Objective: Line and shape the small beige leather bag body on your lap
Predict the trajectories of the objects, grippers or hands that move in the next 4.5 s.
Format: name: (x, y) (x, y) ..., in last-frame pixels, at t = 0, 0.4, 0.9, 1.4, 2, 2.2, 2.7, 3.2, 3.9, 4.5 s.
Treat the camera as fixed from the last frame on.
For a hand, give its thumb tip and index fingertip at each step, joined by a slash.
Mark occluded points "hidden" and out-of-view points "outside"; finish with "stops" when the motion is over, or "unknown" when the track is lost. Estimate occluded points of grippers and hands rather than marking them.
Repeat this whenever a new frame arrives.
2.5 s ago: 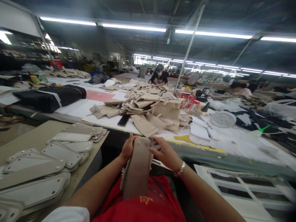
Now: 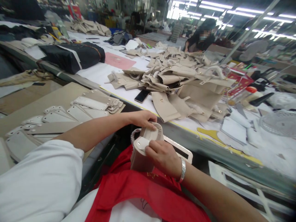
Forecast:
small beige leather bag with studded base: (146, 148) (149, 150) (149, 144) (149, 150) (154, 141) (154, 141) (151, 147) (153, 145) (152, 139) (152, 139)
left hand: (156, 130)/(154, 126) (158, 129)/(155, 126) (158, 122)/(159, 121) (159, 135)/(160, 119) (146, 154)/(141, 146) (149, 161)/(145, 151) (143, 166)/(143, 158) (146, 164)/(145, 159) (150, 135)/(147, 125) (151, 142)/(149, 143)
right hand: (147, 151)/(149, 154) (142, 177)/(145, 181) (152, 149)/(153, 146) (146, 167)/(147, 168) (160, 138)/(157, 137) (159, 141)/(157, 143) (148, 167)/(152, 170) (154, 162)/(154, 163) (158, 138)/(155, 140) (151, 155)/(148, 157)

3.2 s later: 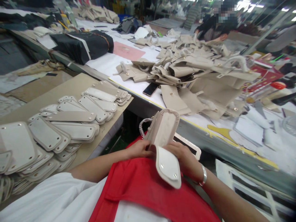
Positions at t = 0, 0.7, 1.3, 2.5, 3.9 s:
small beige leather bag with studded base: (162, 139) (162, 133) (161, 133) (164, 130) (158, 129)
left hand: (154, 156)/(153, 152) (160, 129)/(156, 118) (160, 136)/(157, 137) (165, 139)/(158, 132) (162, 117)/(163, 108)
right hand: (164, 155)/(163, 156) (169, 132)/(164, 134) (161, 148)/(158, 150) (172, 126)/(171, 129) (170, 116)/(171, 118)

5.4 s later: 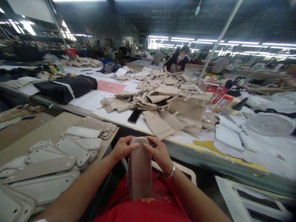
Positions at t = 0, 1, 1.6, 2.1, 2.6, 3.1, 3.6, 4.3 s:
left hand: (138, 144)/(140, 142) (142, 142)/(141, 144) (144, 141)/(140, 145) (146, 141)/(138, 145) (147, 142)/(142, 144) (143, 162)/(139, 161) (143, 160)/(143, 163) (142, 169)/(145, 173)
right hand: (145, 144)/(144, 139) (146, 154)/(152, 157) (143, 149)/(153, 158) (141, 163)/(149, 167) (143, 166)/(143, 171) (149, 163)/(146, 169) (149, 164)/(147, 169) (146, 161)/(145, 167)

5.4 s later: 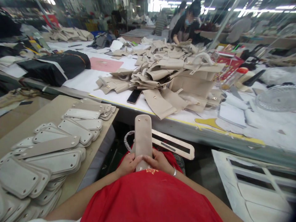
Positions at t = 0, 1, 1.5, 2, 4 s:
small beige leather bag with studded base: (143, 142) (144, 141) (151, 144) (158, 151) hidden
left hand: (142, 155)/(142, 161) (143, 135)/(144, 138) (153, 123)/(149, 130) unknown
right hand: (144, 156)/(143, 153) (146, 126)/(146, 133) (155, 123)/(152, 128) (164, 153)/(156, 154) (175, 163)/(173, 161)

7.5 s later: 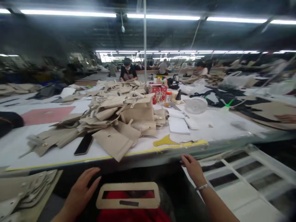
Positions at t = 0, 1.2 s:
flat beige leather bag body with clasp: (113, 142) (104, 158)
right hand: (182, 158)/(181, 158) (90, 170)/(91, 173)

